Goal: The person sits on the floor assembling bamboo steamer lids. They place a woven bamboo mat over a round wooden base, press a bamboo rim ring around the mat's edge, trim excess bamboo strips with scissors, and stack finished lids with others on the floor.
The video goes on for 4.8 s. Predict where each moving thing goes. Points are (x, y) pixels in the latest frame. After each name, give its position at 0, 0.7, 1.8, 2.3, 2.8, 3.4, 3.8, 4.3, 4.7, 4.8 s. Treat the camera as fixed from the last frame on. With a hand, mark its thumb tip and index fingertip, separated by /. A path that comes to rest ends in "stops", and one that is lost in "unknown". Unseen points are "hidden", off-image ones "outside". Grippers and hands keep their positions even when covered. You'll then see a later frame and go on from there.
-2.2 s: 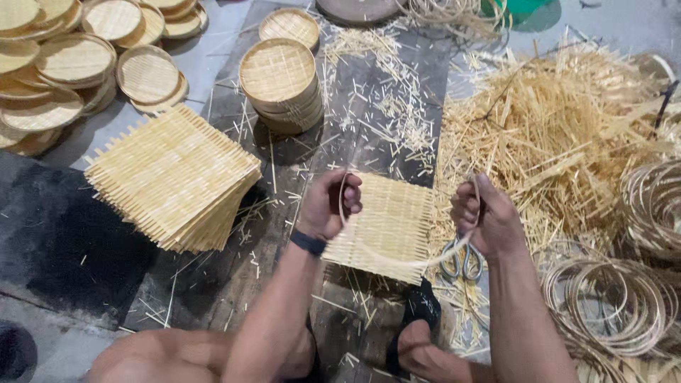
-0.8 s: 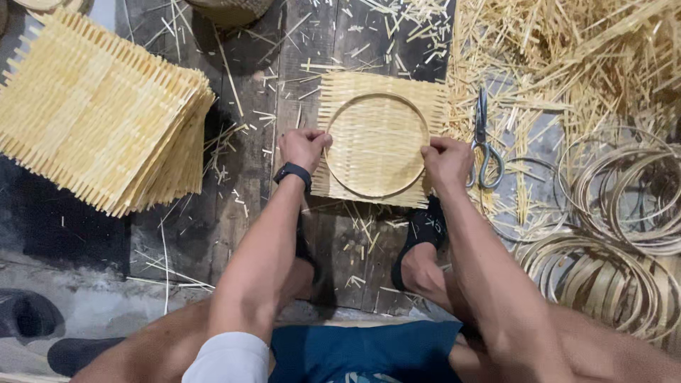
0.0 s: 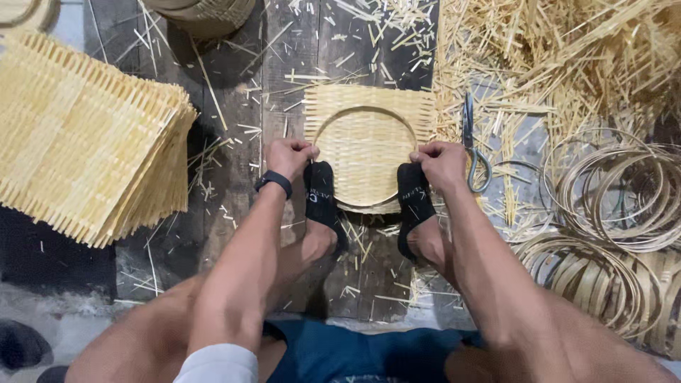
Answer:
woven bamboo mat: (367, 147) (383, 140) (369, 161) (360, 167) (395, 134) (367, 144) (361, 155) (362, 159) (358, 160) (357, 163)
bamboo rim ring: (365, 156) (376, 160) (370, 165) (359, 168) (392, 132) (361, 147) (357, 157) (359, 161) stops
round wooden base: hidden hidden hidden hidden (385, 148) (364, 147) (359, 159) (361, 162) stops
metal scissors: (469, 147) (469, 147) (469, 147) (469, 147) (469, 147) (469, 161) (466, 154) (440, 157) (420, 149) (432, 148)
left hand: (316, 148)/(309, 146) (367, 108)/(365, 104) (372, 101)/(361, 113) (339, 113)/(334, 133) (364, 152)/(357, 141) (378, 177)/(379, 117) (363, 196)/(374, 135) (370, 184)/(366, 141) (367, 195)/(373, 161) (362, 194)/(373, 166)
right hand: (414, 153)/(418, 151) (360, 185)/(357, 163) (401, 111)/(395, 134) (350, 106)/(360, 124) (513, 188)/(520, 187) (459, 184)/(461, 178) (433, 183)/(436, 182) (421, 182)/(432, 188) (408, 172)/(417, 185) (413, 171)/(419, 181)

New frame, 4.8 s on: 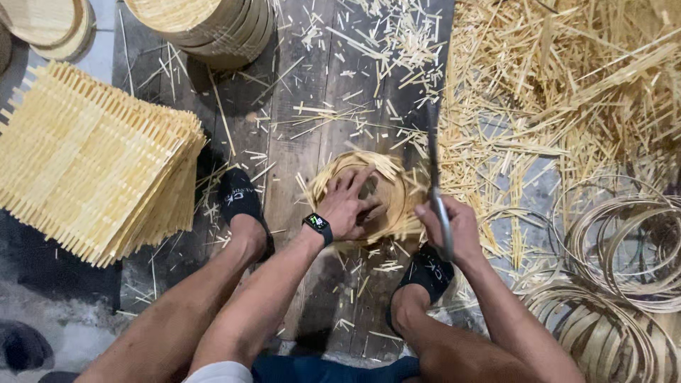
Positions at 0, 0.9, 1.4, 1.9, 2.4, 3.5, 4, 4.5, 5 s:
woven bamboo mat: (361, 197) (376, 192) (377, 195) (377, 201) stops
bamboo rim ring: (361, 197) (376, 192) (377, 195) (377, 201) stops
round wooden base: (364, 198) (378, 192) (380, 196) (382, 201) (378, 204) stops
metal scissors: (435, 191) (444, 207) (445, 196) (440, 184) (445, 188) (436, 185) (434, 182) (423, 182) (430, 182)
left hand: (365, 227)/(377, 199) (406, 203)/(348, 171) (401, 216)/(361, 165) (387, 228)/(374, 164) (370, 235)/(390, 176) (371, 217)/(399, 193) (396, 223)/(383, 185) (376, 235)/(402, 202) (394, 232)/(388, 179)
right hand: (415, 210)/(422, 220) (442, 223)/(462, 218) (445, 208)/(465, 201) (448, 197)/(463, 188) (448, 198)/(464, 186) (442, 194)/(458, 187) (440, 195)/(458, 178) stops

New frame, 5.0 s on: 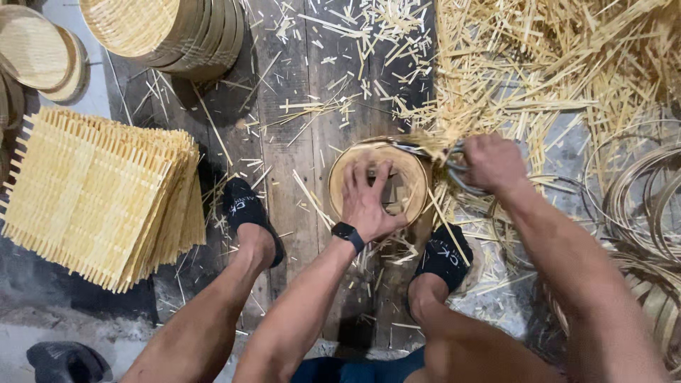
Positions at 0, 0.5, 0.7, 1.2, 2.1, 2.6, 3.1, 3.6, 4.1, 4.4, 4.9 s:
woven bamboo mat: (378, 186) (377, 187) (381, 189) (366, 175) (388, 189) (390, 186) (392, 184) (393, 170) (370, 132) (405, 137) (353, 158)
bamboo rim ring: (378, 186) (377, 187) (381, 189) (366, 175) (388, 189) (390, 186) (392, 184) (393, 170) (371, 137) (405, 137) (351, 159)
round wooden base: (380, 188) (379, 189) (382, 190) (368, 177) (387, 194) (390, 189) (392, 185) (392, 171) (385, 150) (409, 151) (462, 186)
metal scissors: (438, 155) (440, 157) (432, 160) (551, 210) (500, 111) stops
left hand: (404, 216)/(389, 160) (389, 227)/(403, 173) (387, 232)/(409, 181) (399, 201)/(369, 148) (390, 140)/(383, 138) (354, 131)/(355, 140) (348, 169)/(344, 170) (362, 200)/(367, 198) (351, 161)/(343, 144) (374, 158)/(373, 136) (342, 152)/(328, 139)
right hand: (454, 164)/(473, 148) (466, 161)/(475, 151) (460, 164)/(470, 152) (520, 218)/(536, 222) (446, 172)/(453, 168) (431, 186)/(435, 188) (439, 188)/(440, 189) (424, 195)/(427, 208) (433, 172)/(464, 113) (398, 177)/(436, 133) (488, 202)/(481, 165)

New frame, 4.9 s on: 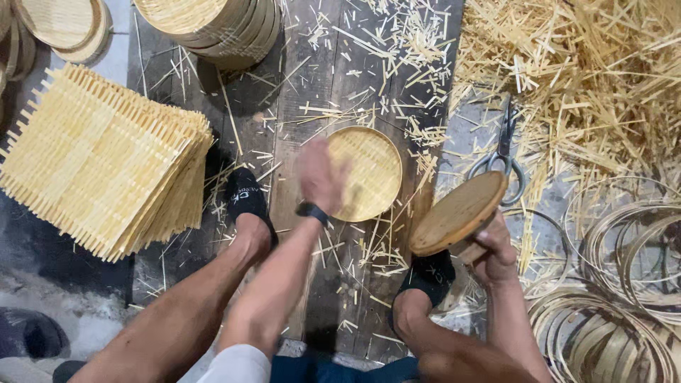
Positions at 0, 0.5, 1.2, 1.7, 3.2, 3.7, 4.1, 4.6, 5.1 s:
woven bamboo mat: (360, 173) (302, 34) outside stops
bamboo rim ring: (358, 173) (303, 34) outside outside hidden hidden hidden hidden hidden
round wooden base: (460, 215) (439, 215) (420, 218) (384, 173) (378, 173) (378, 173) hidden hidden hidden
woven bamboo mat: (98, 162) (98, 162) (98, 162) (98, 162) (65, 128) (19, 56) (384, 179) (369, 190) (380, 189)
left hand: (351, 166)/(338, 151) (290, 110)/(300, 98) (242, 53)/(239, 36) (293, 154)/(287, 134) (85, 149)/(83, 146) (124, 140)/(109, 117) (354, 221)/(351, 196) (319, 187)/(310, 177) (293, 171)/(270, 150)
right hand: (481, 234)/(477, 199) (462, 231)/(460, 201) (447, 237)/(440, 201) (417, 195)/(408, 200) (429, 213)/(417, 215) (455, 203)/(435, 200) (426, 194)/(427, 189) (476, 206)/(482, 201) (487, 292)/(490, 290)

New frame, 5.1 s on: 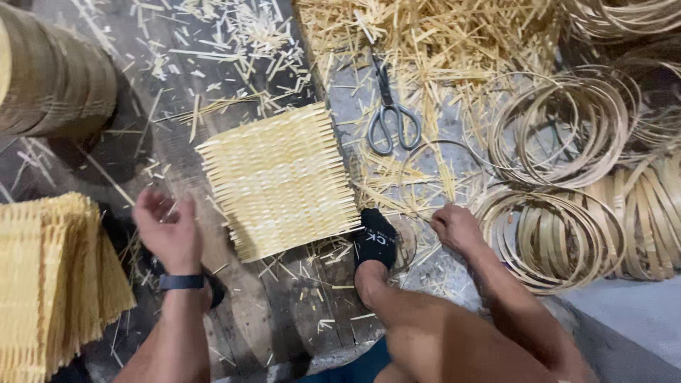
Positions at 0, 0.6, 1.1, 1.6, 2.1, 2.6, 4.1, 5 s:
woven bamboo mat: (279, 181) (279, 181) (279, 181) (279, 181) (279, 181) (279, 181) (279, 181) (273, 166)
bamboo rim ring: hidden (406, 261) (345, 257) (283, 166) (280, 172) (289, 165) (297, 169) (292, 171)
left hand: (191, 196)/(156, 186) (338, 176)/(361, 186) (231, 152)/(281, 198) (166, 143)/(193, 170) (181, 158)/(203, 177) (223, 168)/(221, 163) (250, 184)/(243, 180) (274, 123)/(276, 126)
right hand: (432, 222)/(434, 219) (369, 207)/(369, 191) (266, 200)/(270, 182) (353, 70)/(355, 118) (350, 96)/(345, 129) (338, 138)/(341, 131) (337, 143)/(339, 139) (289, 159)/(284, 139)

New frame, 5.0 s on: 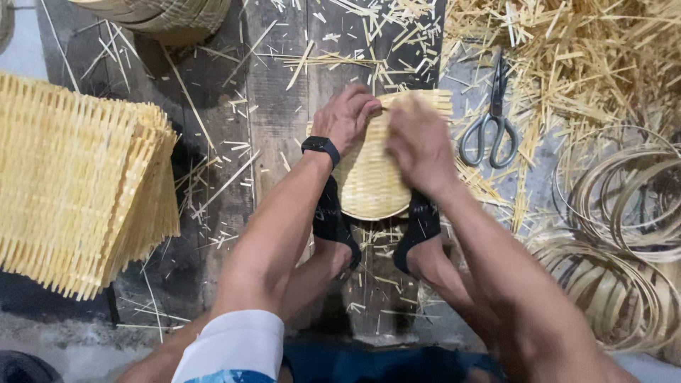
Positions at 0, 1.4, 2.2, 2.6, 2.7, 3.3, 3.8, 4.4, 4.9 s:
round wooden base: hidden hidden (388, 138) (360, 152) (359, 153) (378, 165) (379, 168) (384, 175) (383, 165)
metal scissors: (494, 115) (494, 115) (494, 115) (494, 113) (495, 127) (449, 164) (463, 158) (440, 142) (463, 149)
woven bamboo mat: (378, 157) (367, 169) (393, 160) (369, 156) (367, 155) (382, 168) (384, 171) (386, 181) (386, 168)
bamboo rim ring: (378, 162) (370, 164) (384, 147) (359, 154) (359, 154) (376, 166) (377, 168) (380, 178) (380, 165)
left hand: (377, 105)/(374, 108) (319, 132)/(321, 146) (362, 181)/(376, 170) (388, 163)/(327, 128) (389, 160)/(333, 124) (410, 176)/(374, 133) (405, 186)/(385, 136) (388, 204)/(408, 149) (411, 184)/(390, 142)
right hand: (383, 149)/(385, 127) (327, 115)/(350, 107) (491, 169)/(501, 162) (460, 146)/(487, 132) (462, 158)/(476, 148) (443, 174)/(467, 160) (454, 161)/(466, 149) (454, 150)/(463, 137) (455, 153)/(468, 144)

